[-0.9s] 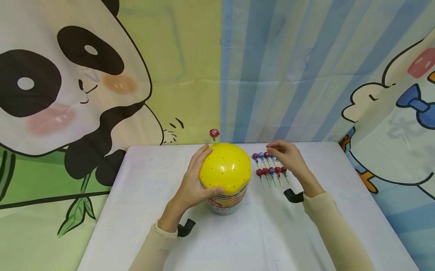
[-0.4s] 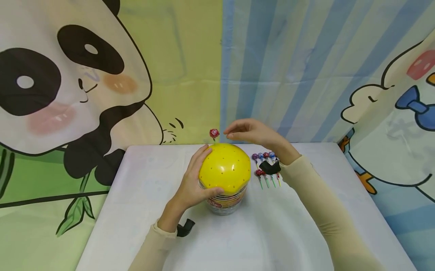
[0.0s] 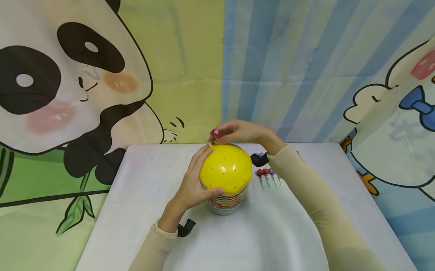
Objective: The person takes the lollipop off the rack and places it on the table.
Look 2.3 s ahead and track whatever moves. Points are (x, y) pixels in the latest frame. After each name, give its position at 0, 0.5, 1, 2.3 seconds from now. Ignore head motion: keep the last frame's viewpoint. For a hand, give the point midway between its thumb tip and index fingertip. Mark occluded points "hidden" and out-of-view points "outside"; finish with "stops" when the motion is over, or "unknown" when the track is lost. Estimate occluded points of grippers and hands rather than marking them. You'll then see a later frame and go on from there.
red-wrapped lollipop: (215, 134) (213, 125) (235, 124) (292, 169)
right hand: (213, 142) (211, 134) (237, 134) (293, 176)

